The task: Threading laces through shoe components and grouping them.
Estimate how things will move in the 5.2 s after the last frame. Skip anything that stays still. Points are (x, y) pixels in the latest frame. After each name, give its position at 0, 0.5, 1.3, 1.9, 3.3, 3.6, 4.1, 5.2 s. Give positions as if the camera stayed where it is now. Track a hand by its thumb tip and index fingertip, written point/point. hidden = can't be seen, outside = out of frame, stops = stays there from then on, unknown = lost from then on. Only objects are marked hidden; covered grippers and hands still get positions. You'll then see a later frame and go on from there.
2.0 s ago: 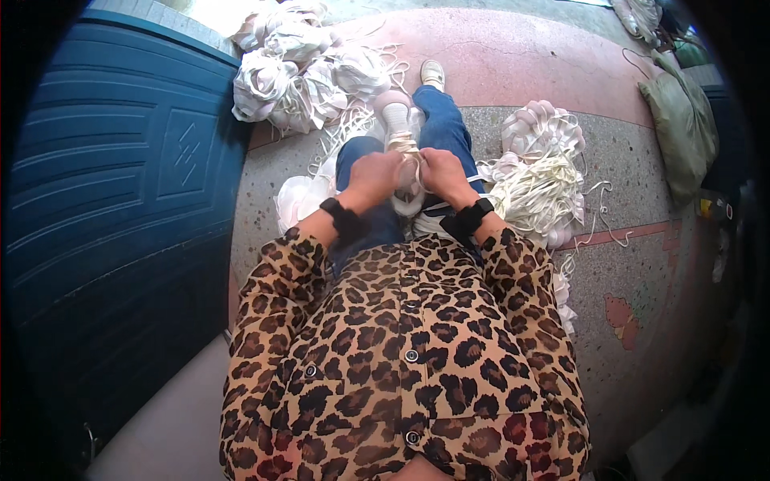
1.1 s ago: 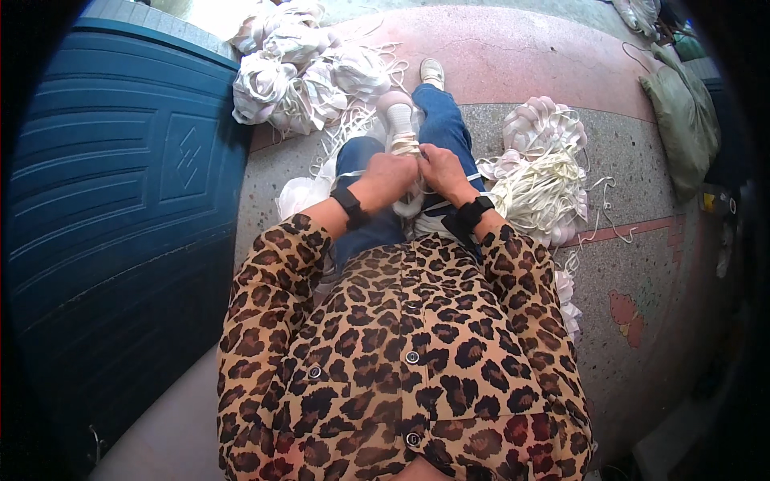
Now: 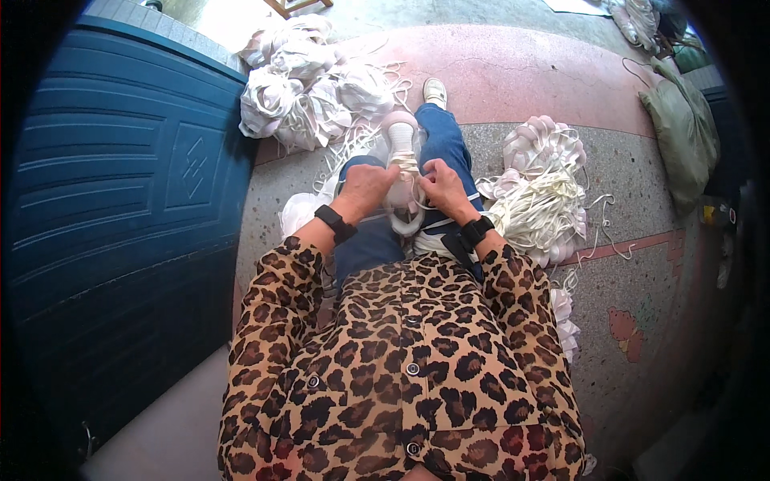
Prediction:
left hand: (386, 180)/(389, 175) (370, 194)/(363, 196) (345, 188)/(339, 177) (366, 199)/(367, 197) (388, 185)/(384, 189) (389, 188)/(386, 184) (385, 190)/(386, 182) (382, 174)/(381, 177)
right hand: (422, 178)/(426, 176) (422, 204)/(428, 195) (473, 184)/(482, 182) (460, 215)/(451, 207) (428, 182)/(433, 184) (426, 189)/(431, 191) (427, 189)/(425, 184) (411, 185)/(410, 191)

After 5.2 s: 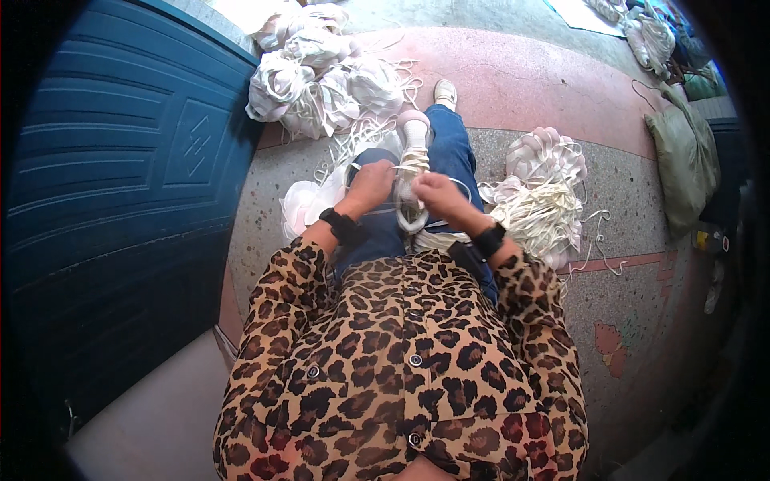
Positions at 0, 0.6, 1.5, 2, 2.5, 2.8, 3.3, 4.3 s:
white shoelace: (414, 162) (413, 163) (455, 174) (466, 169) (424, 160) (412, 173) stops
left hand: (391, 168)/(390, 171) (380, 167)/(382, 163) (395, 164)/(397, 156) (431, 163)/(433, 157) (361, 119)/(372, 125) (284, 134)/(289, 142) (389, 192)/(385, 191) (390, 182)/(386, 186)
right hand: (420, 181)/(419, 187) (410, 193)/(414, 196) (610, 175)/(615, 183) (611, 163)/(610, 156) (570, 146)/(551, 130) (553, 163)/(544, 169) (437, 188)/(440, 193) (429, 190)/(430, 188)

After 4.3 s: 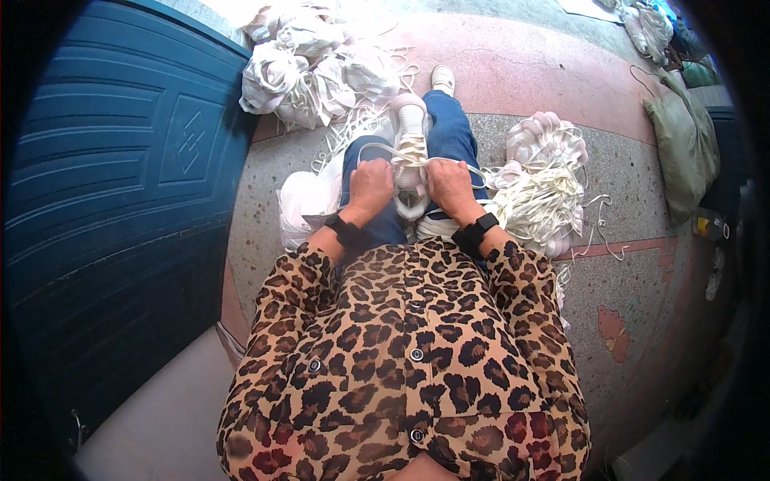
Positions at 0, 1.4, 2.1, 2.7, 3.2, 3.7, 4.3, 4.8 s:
bunch of pink and white shoe uppers: hidden hidden hidden (303, 189) (312, 168) (394, 185) (427, 153) (419, 148)
left hand: (390, 170)/(385, 175) (420, 146)/(420, 148) (349, 137)/(347, 132) (327, 201)/(316, 197) (285, 175)/(283, 178) (337, 186)/(345, 189) (384, 209)/(386, 175) (405, 195)/(410, 180)
right hand: (429, 177)/(430, 175) (429, 145)/(430, 144) (455, 132)/(458, 124) (472, 189)/(469, 183) (319, 153)/(319, 166) (427, 165)/(413, 150) (464, 129)/(446, 123) (465, 173)/(457, 172)

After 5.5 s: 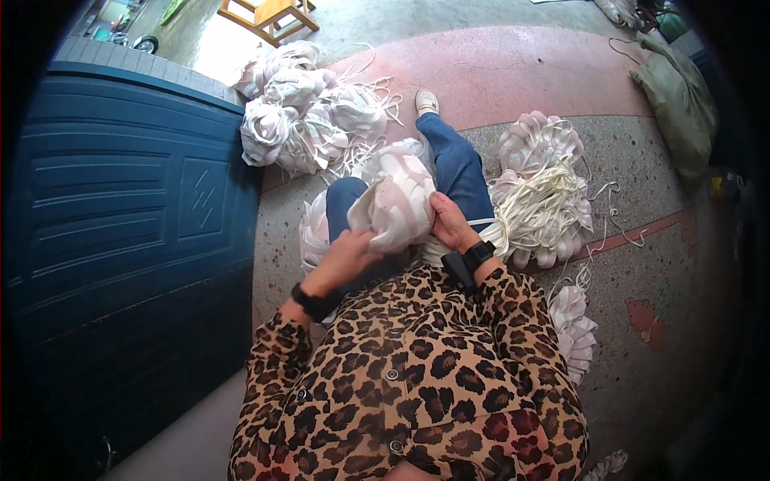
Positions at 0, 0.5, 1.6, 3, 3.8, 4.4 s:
left hand: (375, 260)/(380, 236) (385, 243)/(402, 224) (375, 211)/(369, 204) (381, 209)/(375, 212) (366, 167)/(365, 163) (217, 184)/(226, 179)
right hand: (430, 196)/(418, 193) (427, 188)/(413, 184) (419, 214)/(420, 199) (413, 220)/(405, 209) (400, 166)/(396, 163) (631, 161)/(630, 146)

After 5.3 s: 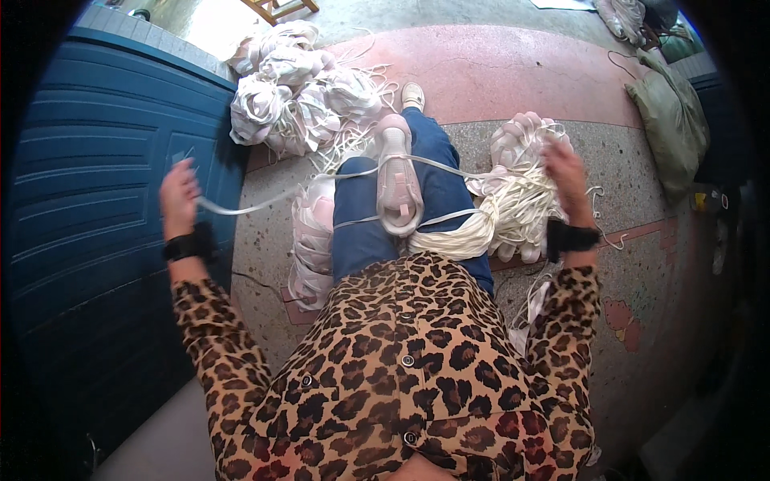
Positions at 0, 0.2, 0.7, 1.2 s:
left hand: (180, 169)/(187, 164) (339, 161)/(342, 169) (403, 157)/(406, 162) (398, 160)/(398, 159)
right hand: (546, 156)/(544, 143) (424, 176)/(422, 178) (417, 166)/(418, 163) (413, 159)/(415, 158)

